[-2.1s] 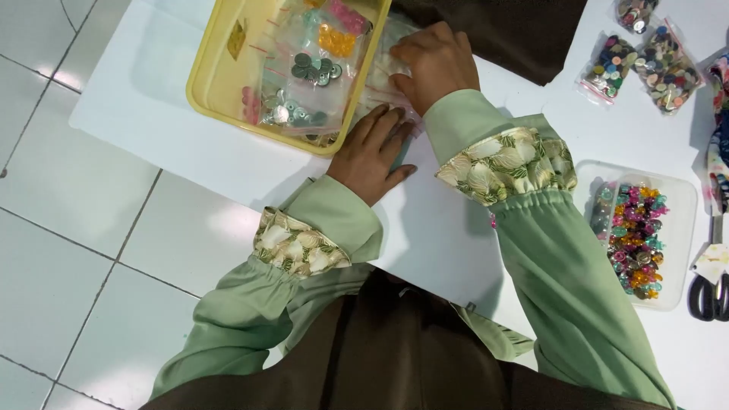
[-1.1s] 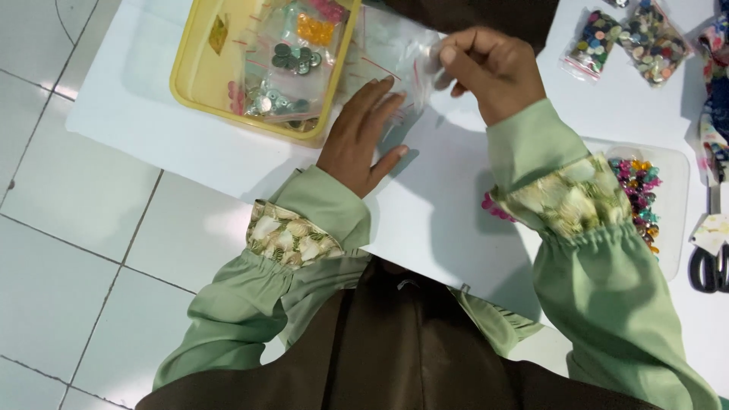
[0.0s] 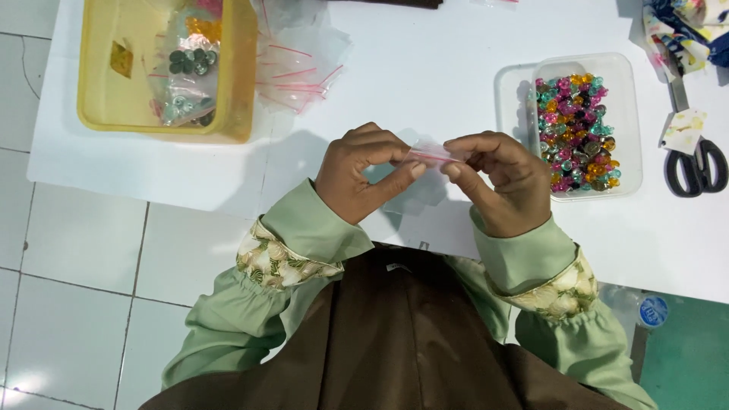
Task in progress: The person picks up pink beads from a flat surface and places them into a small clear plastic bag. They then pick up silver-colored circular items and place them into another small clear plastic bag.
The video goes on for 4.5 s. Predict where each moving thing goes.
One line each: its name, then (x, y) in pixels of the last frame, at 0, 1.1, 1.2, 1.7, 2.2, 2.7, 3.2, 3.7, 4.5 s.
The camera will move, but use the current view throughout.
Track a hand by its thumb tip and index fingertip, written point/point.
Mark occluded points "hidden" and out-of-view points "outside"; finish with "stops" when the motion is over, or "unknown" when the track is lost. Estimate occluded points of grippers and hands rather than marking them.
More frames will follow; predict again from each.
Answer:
small clear zip bag: (431, 163) (399, 193) (400, 194) (383, 196) (380, 182) (394, 145) (407, 128) (416, 119) (410, 118)
pink beads: hidden (458, 158) (458, 158) (458, 158) (458, 158) (456, 155) (455, 152) (463, 140) hidden
left hand: (423, 166)/(420, 171) (416, 202)/(419, 153) (417, 210)/(422, 169) (394, 197)/(394, 183) (396, 209)/(407, 156) (416, 165)/(417, 126) (428, 155)/(429, 107) (437, 149)/(442, 99) (432, 143)/(434, 95)
right hand: (445, 166)/(450, 146) (411, 205)/(412, 204) (409, 210)/(410, 209) (392, 225)/(385, 210) (391, 214)/(390, 195) (440, 177)/(444, 149) (460, 153)/(454, 143) (473, 144)/(468, 140) (446, 155)/(447, 135)

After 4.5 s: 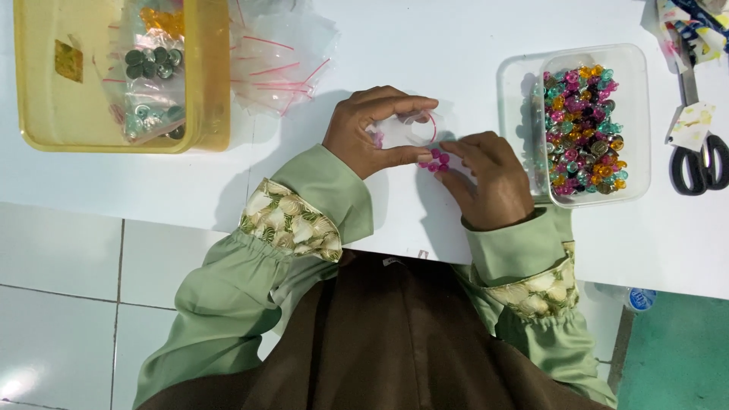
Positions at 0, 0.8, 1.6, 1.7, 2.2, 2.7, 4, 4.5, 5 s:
small clear zip bag: (406, 130) (408, 131) (406, 129) (406, 129) (404, 130) (402, 134) (397, 135) (396, 131) (398, 143)
pink beads: (443, 162) (452, 142) hidden hidden hidden hidden hidden hidden hidden
pink beads: (434, 161) (434, 161) (435, 163) (433, 162) (451, 153) (425, 139) hidden hidden hidden
pink bead: (424, 164) (424, 164) (424, 164) (424, 164) (424, 164) (424, 164) (414, 132) hidden hidden
left hand: (430, 157)/(433, 105) (431, 162)/(434, 108) (430, 159)/(433, 107) (429, 158)/(432, 106) (429, 159)/(433, 108) (430, 158)/(431, 106) (430, 160)/(434, 108) (425, 159)/(423, 109) (422, 162)/(426, 119)
right hand: (445, 164)/(445, 144) (458, 140)/(451, 132) (433, 163)/(434, 149) (434, 161)/(433, 151) (454, 152)/(445, 145) (435, 131)/(429, 115) (424, 137)/(417, 134) (415, 161)/(420, 137) (412, 158)/(414, 156)

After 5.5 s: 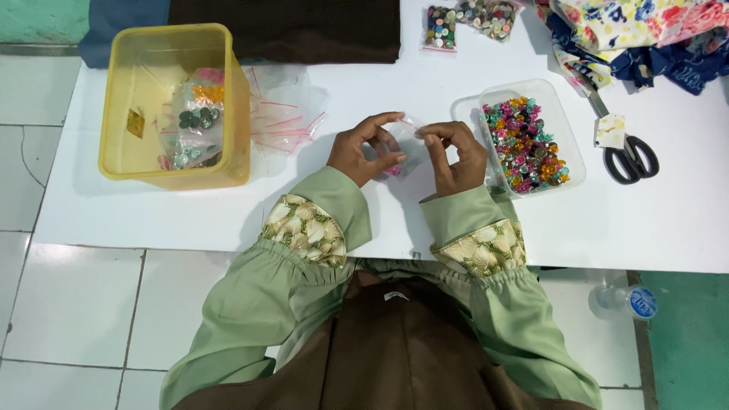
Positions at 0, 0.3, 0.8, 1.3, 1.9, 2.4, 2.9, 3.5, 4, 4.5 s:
small clear zip bag: (401, 146) (403, 149) (402, 151) (405, 155) (407, 151) (404, 149) (406, 143) (410, 139) (421, 127) (418, 132)
left hand: (404, 159)/(397, 118) (410, 171)/(405, 144) (409, 163)/(405, 157) (409, 177)/(402, 161) (410, 176)/(393, 161) (409, 163)/(403, 139) (399, 137)/(397, 136) (401, 133)/(396, 115) (418, 137)/(420, 119) (411, 118)/(416, 125)
right hand: (430, 130)/(422, 130) (430, 131)/(424, 128) (421, 138)/(423, 130) (426, 134)/(423, 132) (429, 131)/(429, 130) (423, 133)/(421, 136) (413, 133)/(417, 136) (425, 133)/(427, 138) (430, 133)/(422, 124) (430, 127)/(431, 125)

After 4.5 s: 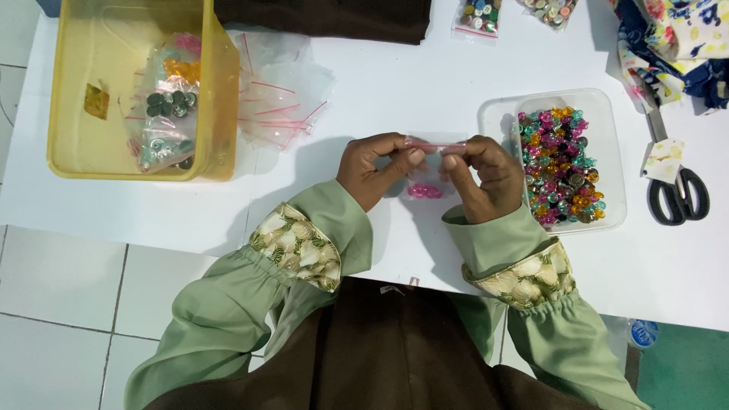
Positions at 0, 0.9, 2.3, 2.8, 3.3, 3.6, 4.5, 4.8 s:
small clear zip bag: (432, 165) (448, 159) (426, 169) (435, 173) (377, 198) (199, 126) (189, 96) (186, 88)
left hand: (424, 153)/(430, 159) (430, 168)/(428, 168) (419, 157)/(421, 154) (419, 210)/(415, 192) (341, 237)/(338, 221) (165, 136)/(151, 132) (268, 109)/(266, 82) (500, 169)/(532, 138)
right hand: (447, 158)/(448, 154) (467, 147)/(464, 147) (438, 163)/(435, 163) (460, 172)/(454, 164) (393, 210)/(392, 205) (209, 149)/(200, 143) (355, 236)/(348, 200) (585, 196)/(590, 163)

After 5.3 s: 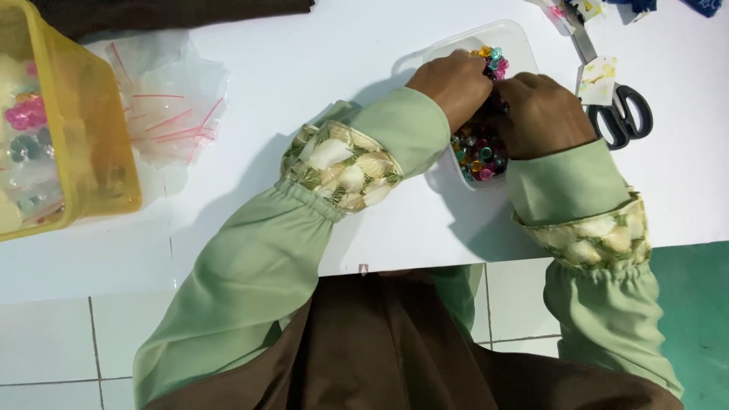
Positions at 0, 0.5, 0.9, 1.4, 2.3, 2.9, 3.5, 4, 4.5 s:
pink bead: hidden hidden hidden (478, 96) (485, 94) (478, 87) (475, 84) (468, 97) (320, 151)
pink bead: hidden hidden hidden hidden hidden hidden hidden (507, 100) (353, 171)
left hand: (458, 101)/(463, 97) (492, 98)/(492, 99) (467, 100)/(466, 110) (482, 107)/(488, 101) (491, 108)/(503, 86) (484, 98)/(495, 76) (480, 96)/(491, 70) (475, 109)/(486, 86) (327, 158)/(332, 143)
right hand: (498, 116)/(494, 92) (526, 108)/(514, 98) (511, 107)/(493, 95) (511, 103)/(497, 92) (517, 101)/(514, 91) (510, 77)/(499, 69) (478, 93)/(484, 89) (492, 95)/(484, 85) (355, 164)/(350, 160)

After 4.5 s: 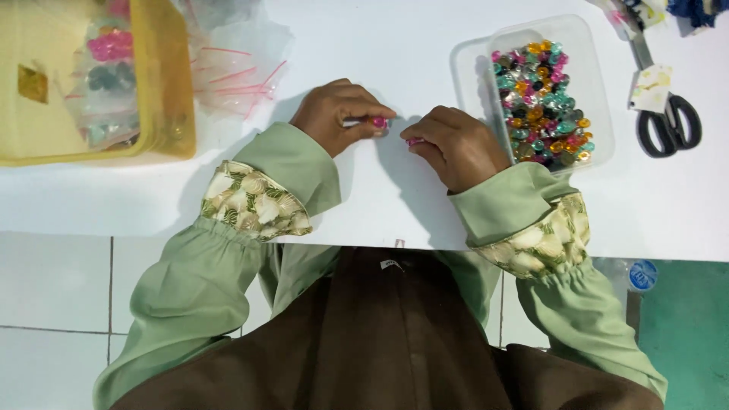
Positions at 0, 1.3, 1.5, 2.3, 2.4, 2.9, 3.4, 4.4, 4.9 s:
pink bead: (412, 141) (397, 141) stops
pink bead: hidden hidden hidden hidden hidden hidden (582, 78) (421, 135) (417, 141)
left hand: (383, 130)/(391, 115) (489, 112)/(506, 96) (544, 113)/(560, 112) (551, 104)/(550, 101) (546, 89)/(551, 78) (518, 72)/(528, 84) (536, 86)/(539, 86) (392, 134)/(398, 106) (390, 148)/(397, 110)
right hand: (411, 138)/(407, 133) (553, 123)/(541, 106) (563, 127)/(558, 114) (557, 122)/(549, 112) (559, 116)/(555, 109) (564, 75)/(569, 79) (578, 78)/(571, 69) (416, 136)/(406, 121) (422, 128)/(413, 95)

